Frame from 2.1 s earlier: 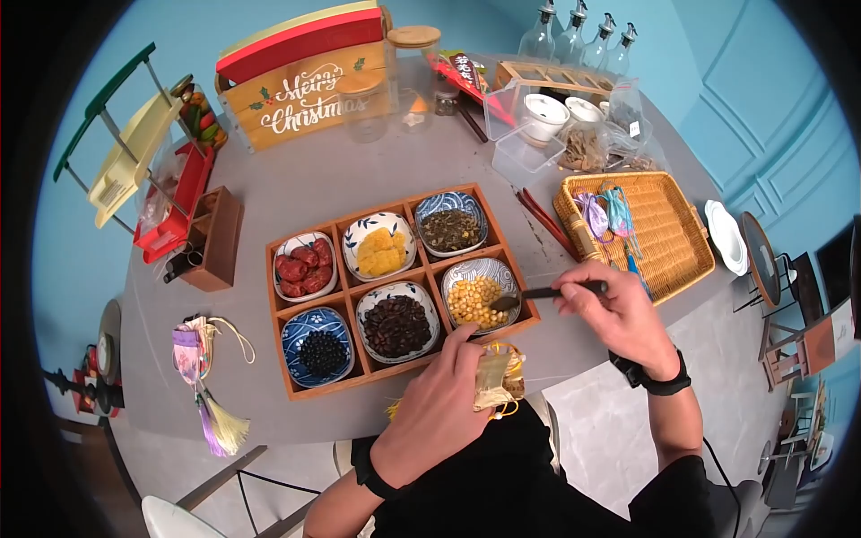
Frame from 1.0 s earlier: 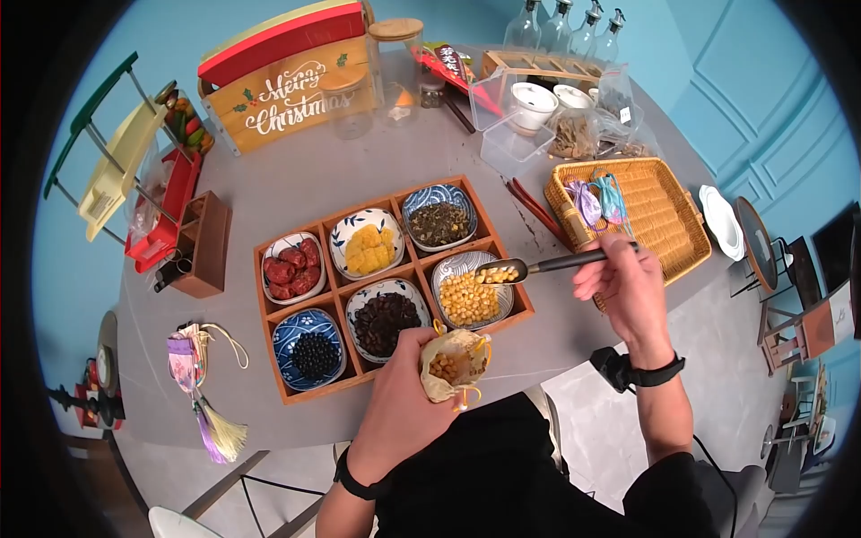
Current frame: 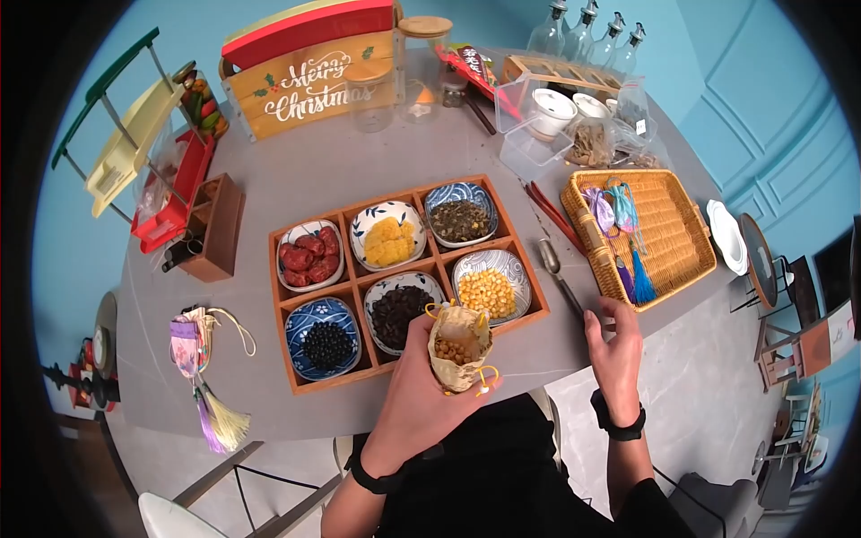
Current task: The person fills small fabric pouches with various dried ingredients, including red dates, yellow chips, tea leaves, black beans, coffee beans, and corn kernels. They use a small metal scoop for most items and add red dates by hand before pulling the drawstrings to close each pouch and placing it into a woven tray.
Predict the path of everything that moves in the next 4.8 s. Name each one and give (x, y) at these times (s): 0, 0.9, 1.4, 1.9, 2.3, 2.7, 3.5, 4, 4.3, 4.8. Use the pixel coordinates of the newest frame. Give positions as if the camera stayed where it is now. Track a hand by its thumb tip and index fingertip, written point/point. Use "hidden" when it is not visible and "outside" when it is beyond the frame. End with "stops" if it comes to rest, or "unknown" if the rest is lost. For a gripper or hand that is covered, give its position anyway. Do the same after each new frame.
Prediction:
gold pouch with yellow tassel: (459, 348) (480, 364) (472, 360) (504, 392) (517, 382) (527, 395) (690, 263) (638, 215) (639, 206) (639, 206)
left hand: (500, 380)/(456, 321) (444, 361)/(451, 347) (387, 349)/(393, 345) (517, 382)/(518, 381) (512, 340)/(525, 350) (510, 368)/(522, 373) (342, 429)/(345, 410) (316, 426)/(319, 408) (259, 428)/(255, 414) (190, 357)/(174, 348)
right hand: (595, 314)/(600, 305) (505, 376)/(500, 371) (572, 358)/(558, 331) (535, 354)/(518, 328) (508, 393)/(521, 357) (500, 399)/(507, 386) (697, 240)/(695, 233) (634, 188)/(632, 180) (662, 225)/(658, 220) (571, 386)/(563, 365)

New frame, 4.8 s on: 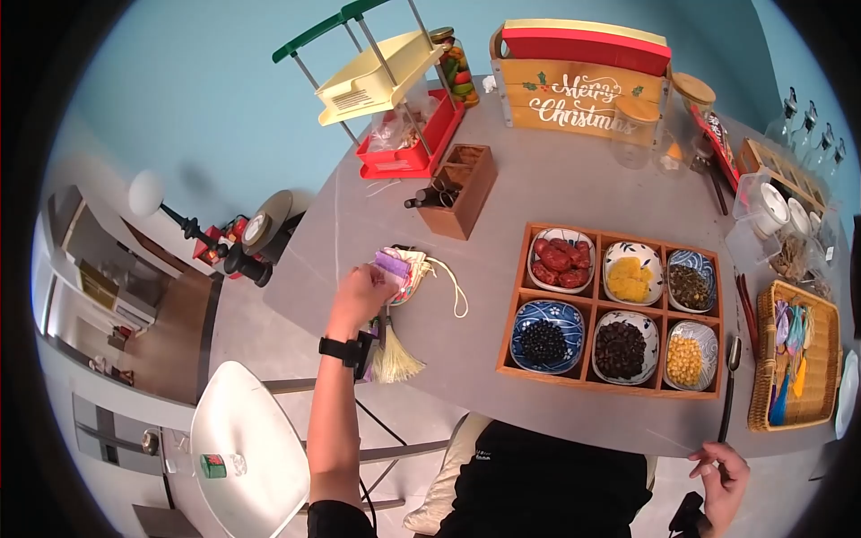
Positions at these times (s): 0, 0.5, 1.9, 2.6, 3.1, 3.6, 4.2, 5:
metal scoop with black handle: (730, 386) (730, 386) (730, 386) (730, 386) (731, 386) (751, 383) (764, 339) (725, 329)
pink and purple pouch with purple tassel: (390, 269) (363, 266) (507, 441) (501, 433) (527, 436) (644, 439) (648, 441) (573, 383)
left hand: (388, 287)/(371, 272) (347, 269)/(342, 268) (499, 466)/(510, 413) (495, 448)/(503, 408) (525, 452)/(530, 404) (630, 453)/(647, 414) (637, 448)/(651, 409) (606, 419)/(599, 368)
right hand: (702, 465)/(705, 445) (660, 471)/(659, 455) (529, 493)/(514, 463) (581, 461)/(556, 439) (723, 419)/(739, 403) (753, 423)/(753, 416) (795, 375)/(793, 359) (753, 323)/(740, 326)

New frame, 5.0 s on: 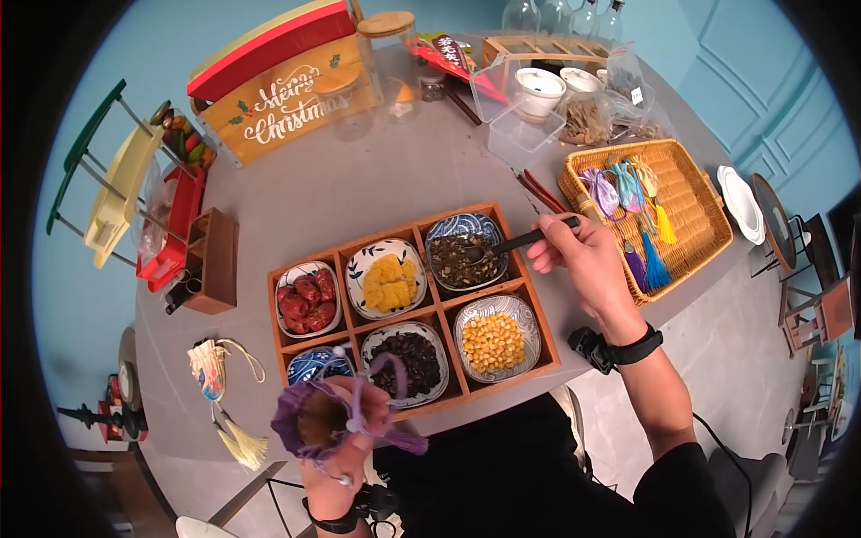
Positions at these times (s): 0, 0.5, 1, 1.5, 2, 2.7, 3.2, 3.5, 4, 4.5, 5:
metal scoop with black handle: (519, 241) (521, 237) (557, 237) (467, 320) (543, 247) (529, 258) (520, 221) (519, 227) (515, 237) (516, 235) (553, 227)
pink and purple pouch with purple tassel: (323, 420) (374, 374) (408, 331) (412, 336) (392, 341) (370, 383) (355, 384) (369, 388) (363, 392) (378, 376) (411, 336)
left hand: (388, 433)/(354, 385) (396, 397)/(364, 346) (426, 359)/(398, 315) (436, 361)/(407, 314) (412, 368)/(384, 322) (390, 403)/(370, 351) (400, 414)/(369, 363) (407, 418)/(377, 361) (400, 414)/(374, 368) (415, 404)/(384, 352) (437, 360)/(406, 314)
right hand: (545, 220)/(533, 230) (555, 218)/(539, 226) (619, 213)/(596, 219) (510, 316)/(489, 302) (615, 247)/(591, 232) (564, 252)/(547, 246) (551, 232)/(538, 222) (551, 215)/(537, 218) (543, 204)/(532, 225) (549, 205)/(536, 222) (612, 193)/(588, 208)

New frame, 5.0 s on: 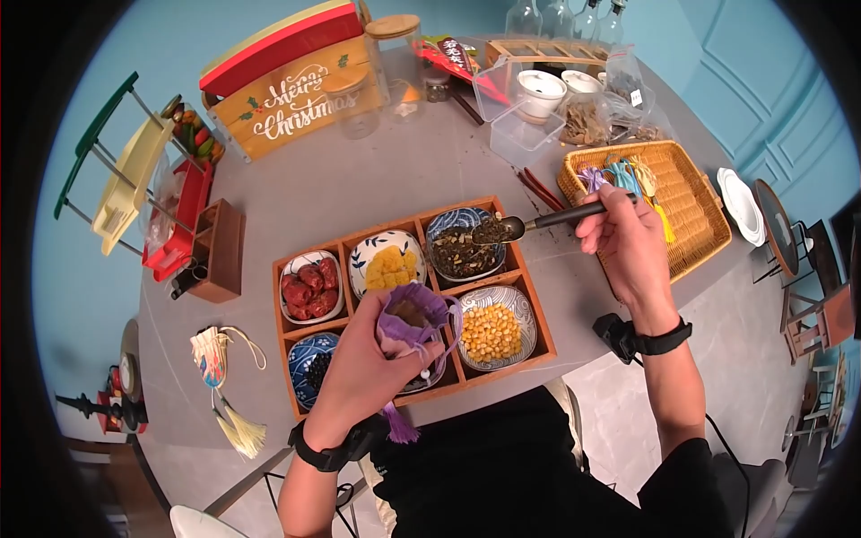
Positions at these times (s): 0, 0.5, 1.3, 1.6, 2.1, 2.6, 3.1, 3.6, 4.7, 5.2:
metal scoop with black handle: (549, 219) (495, 281) (504, 254) (518, 227) (507, 225) (511, 214) (501, 213) (512, 208) (513, 235) (532, 229)
pink and purple pouch with purple tassel: (410, 321) (415, 321) (368, 348) (365, 357) (354, 386) (389, 435) (382, 420) (379, 436) (353, 433) (393, 366)
left hand: (434, 345)/(406, 301) (438, 344)/(408, 300) (401, 377)/(377, 327) (403, 392)/(377, 336) (394, 438)/(379, 361) (412, 460)/(406, 406) (428, 461)/(418, 416) (427, 476)/(412, 423) (409, 464)/(381, 414) (418, 400)/(387, 346)
right hand: (607, 187)/(583, 202) (558, 275)/(529, 264) (547, 258)/(519, 252) (554, 221)/(535, 221) (532, 213)/(525, 218) (533, 211)/(530, 205) (500, 181)/(520, 203) (523, 176)/(527, 199) (548, 214)/(529, 224) (587, 207)/(563, 216)

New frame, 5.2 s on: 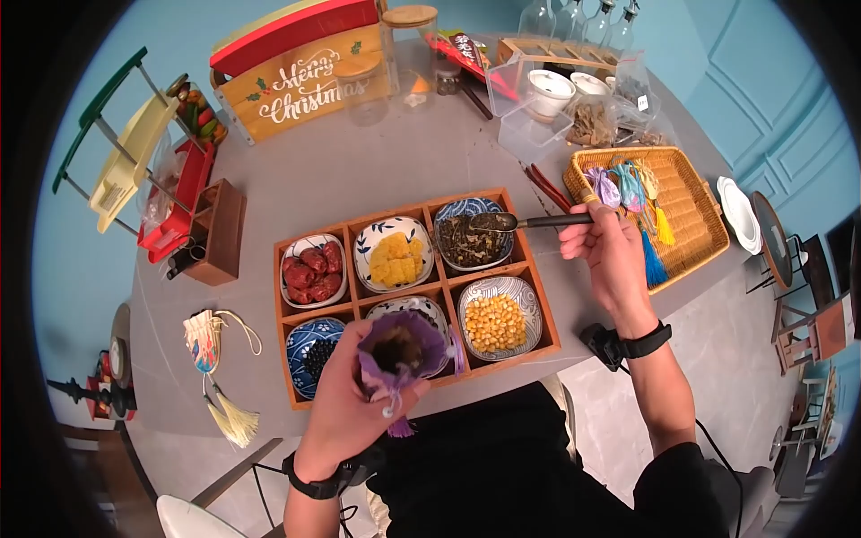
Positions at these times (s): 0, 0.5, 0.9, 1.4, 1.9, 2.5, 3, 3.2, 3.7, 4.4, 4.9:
metal scoop with black handle: (541, 222) (512, 288) (528, 197) (518, 241) (523, 208) (524, 216) (520, 220) (524, 218) (562, 211) (521, 229) (511, 235)
pink and purple pouch with purple tassel: (400, 352) (417, 318) (372, 323) (362, 338) (362, 350) (365, 359) (369, 362) (372, 358) (415, 326) (328, 319) (289, 372)
left hand: (424, 388)/(395, 331) (440, 351)/(411, 302) (400, 357)/(377, 312) (395, 372)/(367, 324) (394, 381)/(366, 330) (399, 391)/(373, 338) (403, 394)/(377, 339) (407, 392)/(379, 338) (434, 354)/(408, 303) (374, 356)/(368, 329) (328, 397)/(317, 350)
right hand: (596, 203)/(572, 211) (581, 270)/(553, 271) (576, 201)/(557, 194) (550, 245)/(537, 228) (539, 216)/(528, 207) (542, 199)/(539, 208) (539, 196)/(533, 210) (547, 193)/(539, 209) (611, 175)/(594, 193) (551, 214)/(543, 214) (526, 225)/(521, 223)

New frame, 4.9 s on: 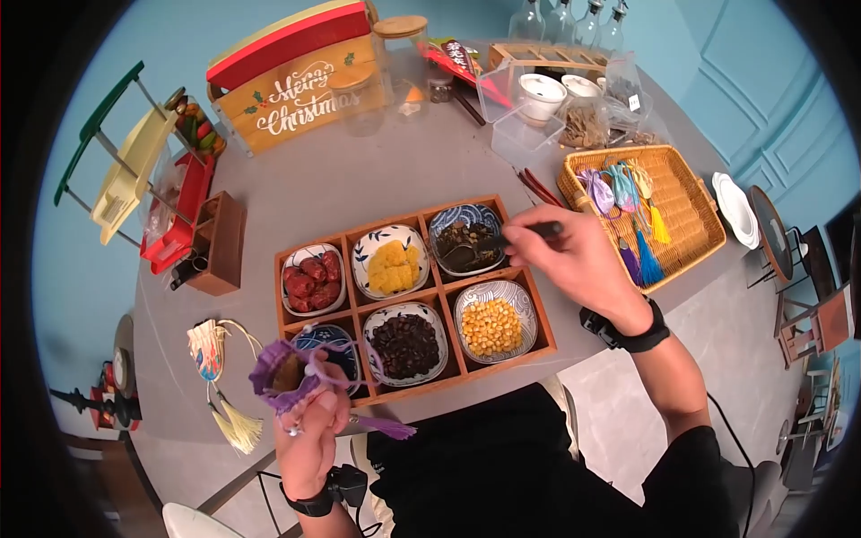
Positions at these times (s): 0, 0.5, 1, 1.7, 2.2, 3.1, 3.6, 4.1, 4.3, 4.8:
metal scoop with black handle: (502, 239) (516, 222) (570, 239) (545, 279) stops
pink and purple pouch with purple tassel: (291, 377) (262, 417) (267, 419) (393, 363) (392, 362) (395, 372) (406, 376) (444, 371) (444, 375) (432, 374)
left hand: (329, 400)/(317, 356) (278, 427)/(281, 392) (305, 420)/(287, 385) (419, 381)/(362, 338) (366, 372)/(373, 351) (329, 360)/(358, 346) (367, 356)/(392, 352) (437, 334)/(448, 342) (433, 327)/(450, 334) (418, 295)/(440, 313)
right hand: (516, 230)/(512, 227) (540, 209)/(532, 209) (591, 264)/(585, 245) (412, 411)/(418, 380) (437, 369)/(432, 363) (461, 338)/(442, 327) (487, 304)/(466, 272) (471, 284)/(442, 252) (484, 284)/(453, 245) (454, 386)/(450, 359)

